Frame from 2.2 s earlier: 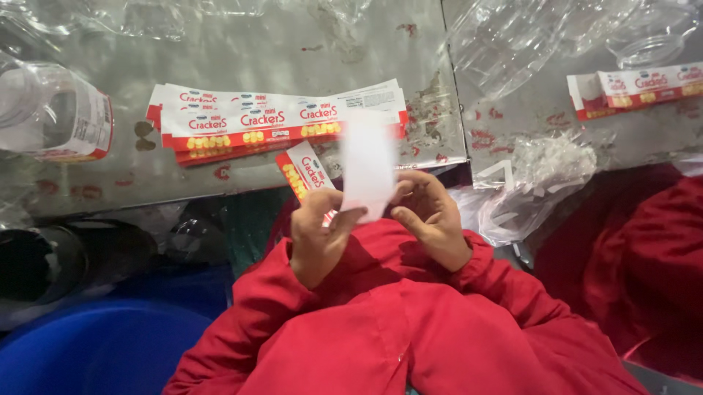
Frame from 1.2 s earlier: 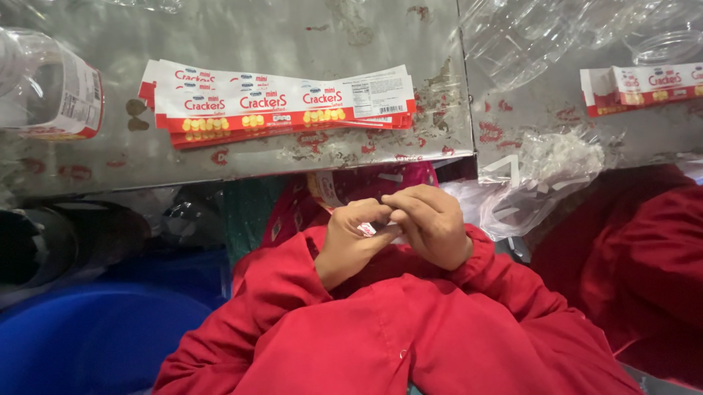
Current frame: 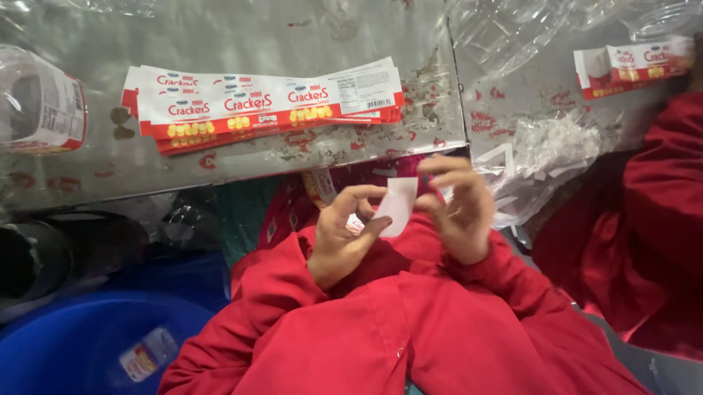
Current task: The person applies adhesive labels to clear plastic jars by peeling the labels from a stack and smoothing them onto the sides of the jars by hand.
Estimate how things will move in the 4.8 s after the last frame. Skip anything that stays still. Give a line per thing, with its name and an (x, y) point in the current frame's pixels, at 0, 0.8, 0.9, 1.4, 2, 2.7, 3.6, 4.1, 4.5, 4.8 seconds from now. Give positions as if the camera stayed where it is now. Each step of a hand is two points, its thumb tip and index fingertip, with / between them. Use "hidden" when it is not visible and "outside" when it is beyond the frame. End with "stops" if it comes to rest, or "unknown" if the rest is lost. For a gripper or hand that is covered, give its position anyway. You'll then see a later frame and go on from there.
red and white Crackers label: (390, 211) (384, 208) (376, 201) (449, 152) (366, 214) (347, 208) (378, 217) (358, 218) (374, 218) (374, 217)
small white backing strip: hidden hidden hidden hidden hidden hidden (449, 196) (431, 200) (534, 168) hidden
left hand: (390, 223)/(382, 193) (379, 222)/(374, 201) (372, 216)/(364, 194) (280, 207)/(283, 207) (377, 225)/(376, 222) (389, 229)/(393, 219) (385, 227)/(388, 200) (386, 230)/(395, 214) stops
right hand: (412, 201)/(434, 184) (520, 145)/(518, 147) (495, 161)/(501, 145) (558, 146)/(554, 149) (397, 213)/(393, 198) (394, 210)/(392, 202) (433, 188)/(432, 186) (419, 200)/(422, 199) (553, 159)/(552, 157) (535, 189)/(541, 184)

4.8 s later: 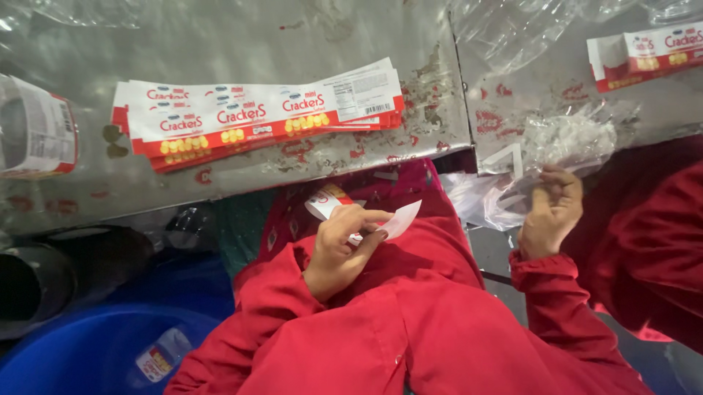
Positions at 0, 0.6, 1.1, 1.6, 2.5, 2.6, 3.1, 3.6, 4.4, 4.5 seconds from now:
red and white Crackers label: (368, 222) (420, 258) (496, 230) (467, 199) (405, 189) (385, 191) (366, 208) (363, 214) (371, 188) (369, 191)
clear plastic jar: hidden hidden hidden (231, 28) (344, 209) (345, 210) (347, 203) (356, 204) (365, 178) (365, 177)
left hand: (382, 233)/(387, 217) (427, 253)/(425, 237) (285, 30)/outside (252, 83)/(232, 58) (343, 185)/(321, 138) (332, 182)/(324, 138) (333, 204)/(330, 142) (336, 211)/(329, 146) (326, 186)/(319, 188) (338, 195)/(320, 192)
right hand: (537, 181)/(544, 176) (405, 232)/(388, 215) (482, 217)/(480, 197) (462, 192)/(458, 165) (435, 175)/(435, 173) (428, 179)/(429, 172) (406, 200)/(396, 192) (392, 201)/(387, 177) (379, 229)/(393, 200) (382, 228)/(374, 214)

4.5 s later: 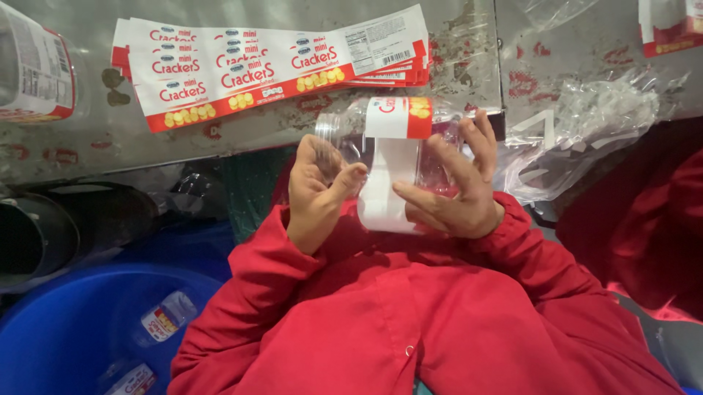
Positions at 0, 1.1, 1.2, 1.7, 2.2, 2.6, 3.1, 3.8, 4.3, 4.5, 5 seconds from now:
red and white Crackers label: (393, 162) (348, 106) (343, 107) (450, 208) (359, 124) (411, 149) (389, 165) (428, 151) (424, 155) (432, 159) (346, 180)
clear plastic jar: (390, 146) (363, 127) (355, 125) (456, 260) (341, 76) (405, 143) (389, 132) (419, 159) (415, 165) (416, 169) (328, 180)
left hand: (359, 165)/(338, 161) (325, 217)/(293, 208) (314, 222)/(282, 210) (366, 289)/(352, 261) (333, 182)/(293, 170) (383, 201)/(362, 178) (353, 164)/(333, 152) (396, 211)/(378, 196) (396, 218)/(378, 199) (397, 221)/(382, 204) (322, 236)/(299, 225)
right hand: (404, 202)/(398, 188) (407, 182)/(421, 152) (421, 182)/(441, 125) (453, 155)/(466, 114) (409, 237)/(404, 231) (449, 198)/(437, 184) (412, 255)/(404, 245) (439, 195)/(436, 180) (436, 187)/(439, 172) (432, 179)/(459, 138) (442, 139)/(448, 102)

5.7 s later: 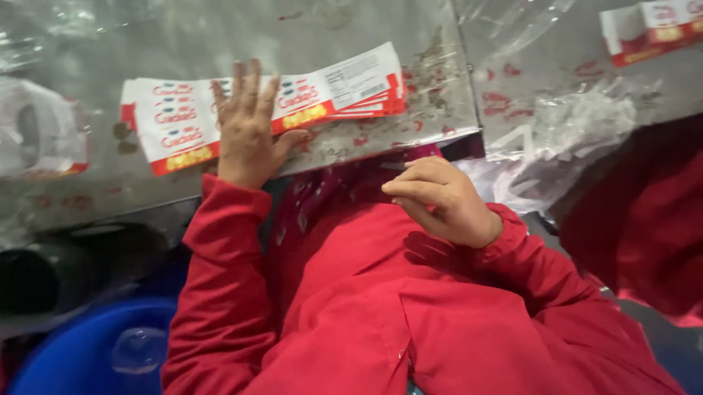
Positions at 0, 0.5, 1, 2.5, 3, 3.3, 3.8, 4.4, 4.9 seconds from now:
red and white Crackers label: (280, 110) (288, 106) (348, 155) (358, 207) (361, 214) (357, 213) (466, 222) (350, 203) (372, 208)
small white backing strip: hidden hidden hidden hidden (350, 212) (274, 203) hidden hidden hidden
left hand: (294, 127)/(272, 92) (306, 110)/(305, 114) (383, 202)/(371, 201) (342, 207)/(337, 202) (349, 207)/(348, 207) (264, 194)/(272, 193) (382, 239)/(375, 233) (349, 211)/(347, 206) (367, 205)/(358, 201)
right hand: (398, 200)/(390, 187) (397, 200)/(388, 188) (397, 200)/(400, 147) (373, 218)/(375, 213) (369, 224)/(371, 221) (369, 224)/(366, 219) (519, 189)/(525, 182) (421, 199)/(436, 154) (388, 219)/(388, 217)

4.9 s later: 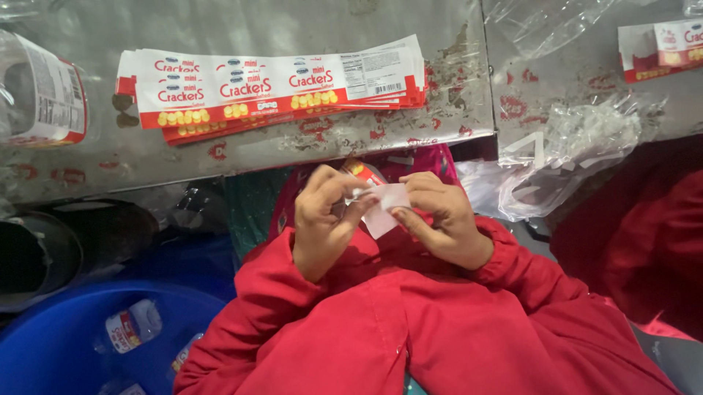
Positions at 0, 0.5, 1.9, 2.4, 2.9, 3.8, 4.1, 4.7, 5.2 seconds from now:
red and white Crackers label: (379, 201) (364, 186) (360, 207) (373, 207) (408, 241) (514, 200) (500, 204) (499, 195) (505, 191)
left hand: (375, 197)/(367, 193) (388, 217)/(390, 196) (62, 234)/(42, 255) (17, 242)/(12, 247) (397, 288)/(385, 272) outside outside outside outside
right hand: (395, 212)/(395, 210) (387, 220)/(389, 221) (372, 239)/(361, 231) (387, 235)/(373, 228) (433, 296)/(426, 265) (510, 175)/(509, 160) (501, 173)/(499, 158) (502, 171)/(499, 157) (505, 168)/(504, 155)

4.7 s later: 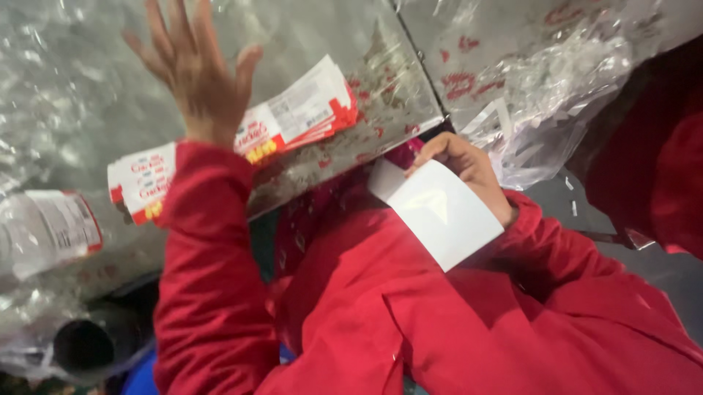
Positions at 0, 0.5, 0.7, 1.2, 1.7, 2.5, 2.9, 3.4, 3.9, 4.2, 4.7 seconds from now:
red and white Crackers label: (436, 208) (442, 202) (439, 217) (392, 184) (343, 233) (357, 226) (339, 217) (348, 220) hidden hidden hidden
clear plastic jar: hidden hidden (259, 37) (321, 241) (321, 251) (347, 250) (318, 196) (335, 229) (257, 394) hidden hidden
red and white Crackers label: (253, 134) (253, 134) (253, 134) (253, 134) (253, 134) (253, 134) (253, 134) (253, 134) (253, 134) (253, 134) (246, 171)
left hand: (259, 58)/(204, 1) (278, 53)/outside (266, 56)/outside (301, 233)/(289, 178) (236, 251)/(286, 192) (310, 239)/(304, 218) (314, 237)/(298, 234) (333, 266)/(310, 268) (250, 315)/(238, 296) (262, 184)/(245, 161) (271, 182)/(261, 186)
right hand: (429, 185)/(426, 170) (433, 180)/(431, 166) (436, 180)/(434, 167) (421, 172)/(418, 165) (367, 212)/(353, 198) (373, 235)/(358, 182) (361, 236)/(341, 241) (359, 214)/(349, 187) (346, 243)/(331, 243) (337, 281)/(326, 278) (341, 268)/(330, 264)

